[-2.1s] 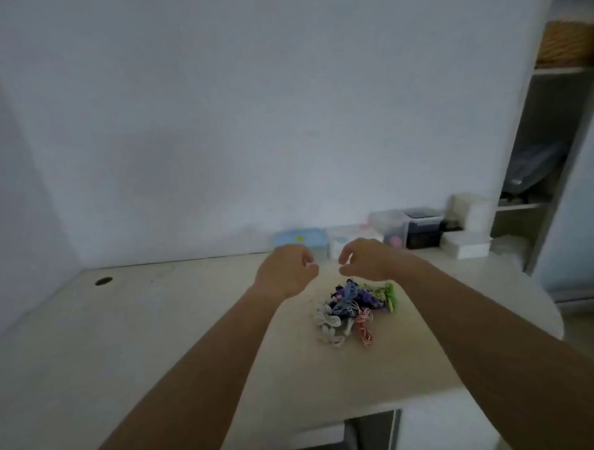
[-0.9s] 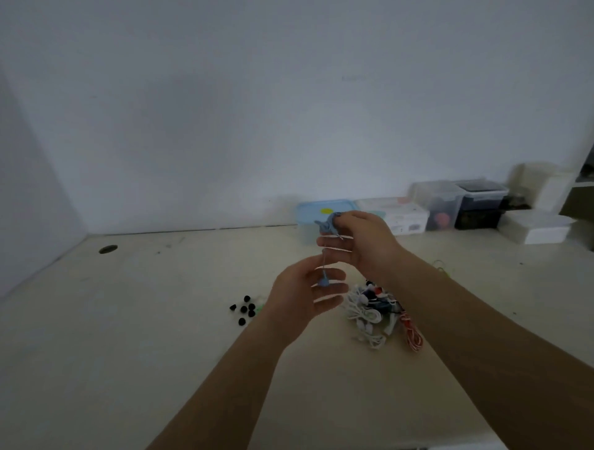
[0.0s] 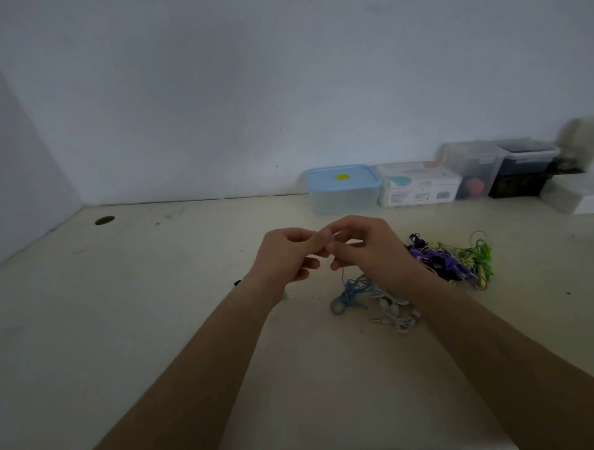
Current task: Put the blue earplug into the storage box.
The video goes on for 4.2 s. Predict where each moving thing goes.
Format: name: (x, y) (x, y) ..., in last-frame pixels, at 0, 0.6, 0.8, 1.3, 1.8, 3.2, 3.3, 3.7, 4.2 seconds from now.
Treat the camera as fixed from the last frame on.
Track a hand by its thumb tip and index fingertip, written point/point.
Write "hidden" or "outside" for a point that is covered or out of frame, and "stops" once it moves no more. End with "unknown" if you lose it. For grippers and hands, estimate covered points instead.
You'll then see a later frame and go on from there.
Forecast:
white silicone ear tip: hidden hidden hidden (309, 243) (314, 242) (320, 249) stops
left hand: (329, 230)/(328, 244) (295, 294)/(298, 287) (294, 294)/(299, 289) (312, 247)/(308, 234) (316, 247)/(311, 234) (319, 253)/(314, 239) stops

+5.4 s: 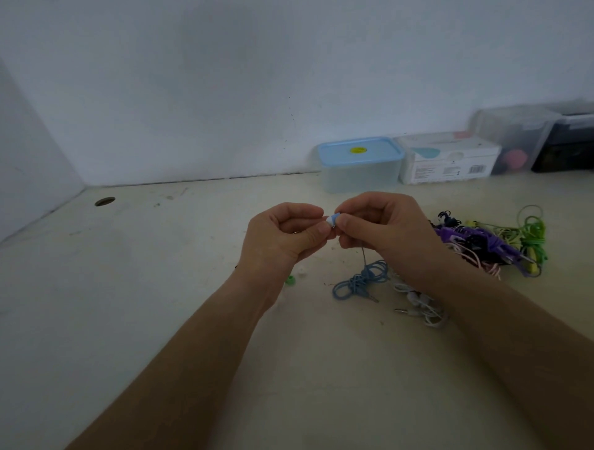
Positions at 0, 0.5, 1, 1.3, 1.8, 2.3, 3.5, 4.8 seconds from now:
white silicone ear tip: (330, 221) (330, 217) (333, 222) (332, 220) (330, 224) (333, 220) (335, 218) (319, 226)
right hand: (339, 219)/(337, 217) (344, 218)/(337, 213) (343, 222)/(336, 218) (342, 221)/(338, 217) (340, 228)/(337, 223) (344, 222)/(336, 218) (347, 221)/(336, 216) (375, 266)/(355, 274)

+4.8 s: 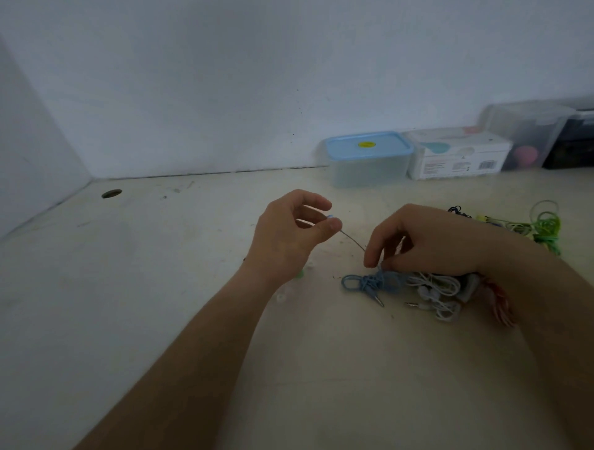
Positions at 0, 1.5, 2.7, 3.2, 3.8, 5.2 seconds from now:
light blue earphones: (371, 282) (366, 250) (353, 256) (353, 255) (352, 259) (359, 266)
white silicone ear tip: (330, 219) (330, 259) stops
white silicone ear tip: hidden hidden (339, 215) (340, 216) (343, 218) (346, 237)
left hand: (339, 218)/(329, 207) (308, 251)/(324, 246) (338, 224)/(338, 197) (340, 220)/(336, 198) (343, 220)/(338, 202) (345, 237)/(341, 225)
right hand: (384, 261)/(365, 268) (367, 217)/(364, 199) (354, 222)/(351, 209) (354, 221)/(350, 209) (355, 222)/(351, 213) (353, 240)/(348, 231)

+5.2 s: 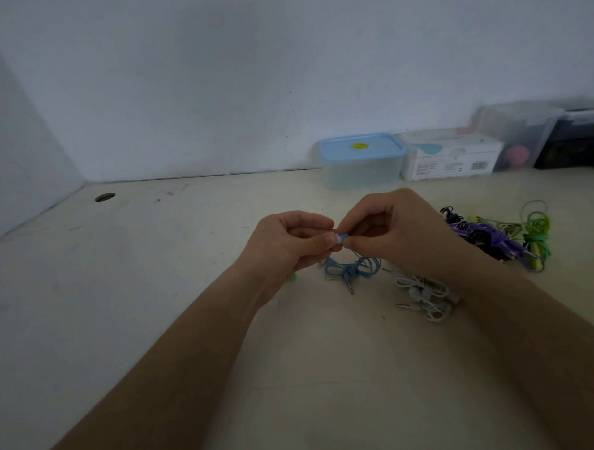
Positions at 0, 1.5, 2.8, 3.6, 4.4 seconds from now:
light blue earphones: (351, 267) (346, 261) (353, 256) (325, 198) (339, 174)
white silicone ear tip: (338, 238) (339, 221) (351, 210) (340, 164) hidden
left hand: (336, 239)/(332, 226) (335, 226)/(336, 217) (325, 259)/(339, 250) (312, 193)/(335, 192) (338, 159)/(349, 172)
right hand: (344, 241)/(339, 232) (350, 226)/(343, 218) (351, 217)/(341, 210) (337, 173)/(338, 158) (361, 154)/(351, 148)

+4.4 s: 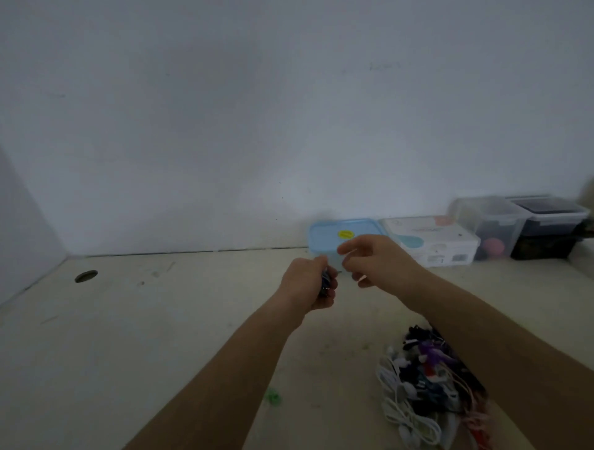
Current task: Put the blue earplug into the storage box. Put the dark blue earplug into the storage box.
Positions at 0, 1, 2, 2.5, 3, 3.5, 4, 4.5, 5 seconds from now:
light blue earphones: (326, 281) hidden hidden hidden hidden (323, 260) stops
dark blue earphones: (418, 336) (418, 336) (418, 336) (418, 336) (418, 336) (418, 336) (418, 336) (421, 327) (383, 267)
light blue box lid: (346, 234) (343, 234) (385, 195) (398, 205) (393, 230) (398, 228) stops
left hand: (324, 261)/(336, 278) (330, 273)/(332, 283) (322, 264)/(329, 269) (317, 264)/(316, 256) (332, 233)/(329, 235) (346, 209)/(339, 225) (402, 332)/(392, 327) (401, 344)/(393, 337) (362, 316)/(358, 284)
right hand: (347, 262)/(337, 254) (313, 250)/(338, 229) (398, 175)/(406, 188) (410, 189)/(415, 201) (399, 192)/(410, 172) (367, 223)/(361, 217) (431, 312)/(428, 306) (429, 318)/(427, 315) (399, 247)/(394, 249)

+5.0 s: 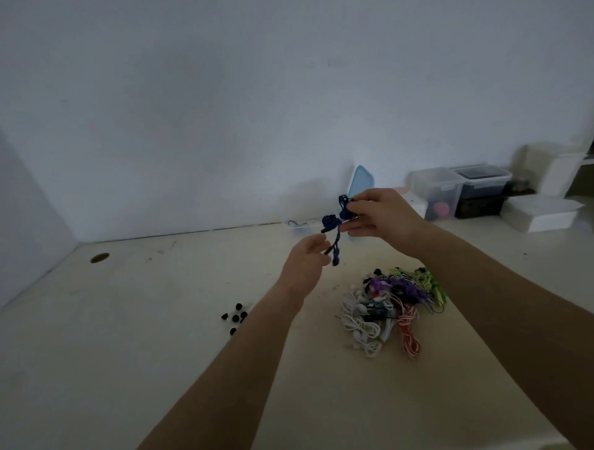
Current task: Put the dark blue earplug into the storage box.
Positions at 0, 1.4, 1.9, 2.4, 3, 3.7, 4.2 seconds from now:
dark blue earphones: (337, 221) (318, 287) (319, 298) (325, 302) (323, 306) (325, 312) (305, 312)
left hand: (327, 260)/(325, 239) (307, 277)/(305, 269) (295, 282)/(303, 275) (308, 301)/(311, 297) (252, 288)/(259, 286) (273, 283)/(274, 284) (276, 277)/(273, 270)
right hand: (349, 206)/(345, 208) (321, 269)/(307, 259) (312, 284)/(309, 279) (324, 272)/(308, 277) (294, 268)/(281, 282) (296, 275)/(284, 278) (291, 271)/(287, 270)

